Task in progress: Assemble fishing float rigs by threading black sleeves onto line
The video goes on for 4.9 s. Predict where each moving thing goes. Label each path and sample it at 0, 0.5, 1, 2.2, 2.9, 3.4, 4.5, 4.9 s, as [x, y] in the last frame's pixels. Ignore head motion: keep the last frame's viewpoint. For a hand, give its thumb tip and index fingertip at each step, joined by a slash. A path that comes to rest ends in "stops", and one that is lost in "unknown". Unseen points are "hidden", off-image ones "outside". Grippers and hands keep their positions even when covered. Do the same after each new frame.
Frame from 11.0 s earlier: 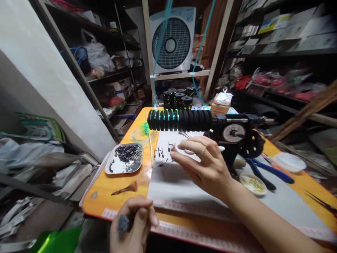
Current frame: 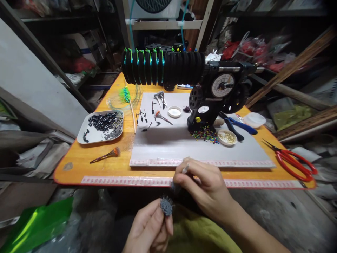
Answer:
gray tufted bundle of rig parts: [166, 207] [167, 216] [158, 227] [159, 202] [161, 207] [162, 201] [165, 213] [160, 220]
gray tufted bundle with white stem: [178, 183] [173, 195] [167, 208] [169, 193] [175, 193] [173, 191] [183, 203] [173, 209]
left hand: [163, 205]/[171, 229] [158, 215]/[166, 236] [151, 221]/[158, 239] [155, 209]/[157, 195] [152, 206]/[166, 203] [149, 204]/[160, 199] [145, 208]/[162, 206] [155, 214]/[165, 220]
right hand: [174, 179]/[179, 193] [172, 183]/[177, 200] [168, 186]/[172, 204] [167, 186]/[173, 190] [168, 187]/[177, 198] [168, 180]/[176, 193] [170, 185]/[181, 199] [166, 191]/[178, 201]

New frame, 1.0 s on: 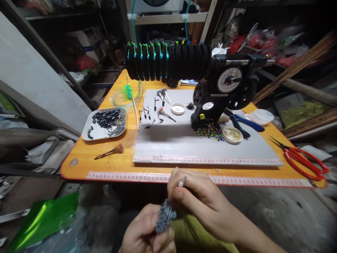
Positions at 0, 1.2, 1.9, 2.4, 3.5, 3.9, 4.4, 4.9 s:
gray tufted bundle of rig parts: [162, 222] [163, 198] [164, 203] [166, 198] [168, 209] [164, 216] [163, 203] [163, 207]
gray tufted bundle with white stem: [171, 204] [173, 190] [178, 190] [176, 188] [187, 200] [178, 205] [178, 198] [174, 186]
left hand: [156, 216]/[162, 234] [159, 205]/[160, 192] [155, 202]/[169, 199] [152, 200]/[164, 195] [149, 204]/[165, 202] [159, 210]/[169, 215] [160, 206]/[166, 221] [157, 206]/[159, 231]
right hand: [172, 182]/[176, 201] [171, 183]/[177, 187] [172, 184]/[180, 195] [171, 177]/[179, 190] [174, 181]/[185, 196] [171, 188]/[182, 198] [178, 186]/[181, 194] [172, 183]/[174, 192]

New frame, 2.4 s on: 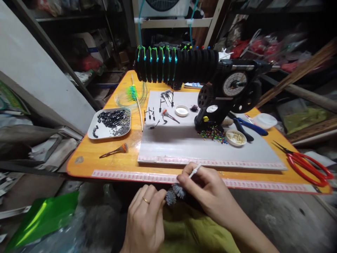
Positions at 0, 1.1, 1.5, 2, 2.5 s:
gray tufted bundle of rig parts: [170, 197] [172, 209] [169, 215] [167, 202] [168, 206]
gray tufted bundle with white stem: [182, 188] [193, 200] [184, 204] [185, 197] [180, 186]
left hand: [156, 199]/[168, 195] [153, 203]/[170, 202] [163, 209]/[174, 215] [165, 205]/[170, 220] [162, 204]/[164, 230]
right hand: [177, 177]/[184, 190] [181, 181]/[190, 196] [178, 186]/[187, 198] [185, 185]/[187, 193] [178, 182]/[179, 192]

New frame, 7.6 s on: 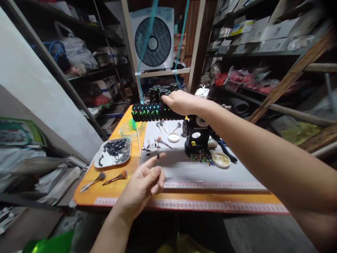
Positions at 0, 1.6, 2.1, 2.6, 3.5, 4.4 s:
line rig with black sleeve and beads: [158, 154] [174, 170] stops
left hand: [164, 166]/[167, 157] [105, 165]/[111, 164] [117, 158]/[117, 162] [113, 153]/[116, 154] [137, 199]/[140, 205] [139, 201]/[138, 204]

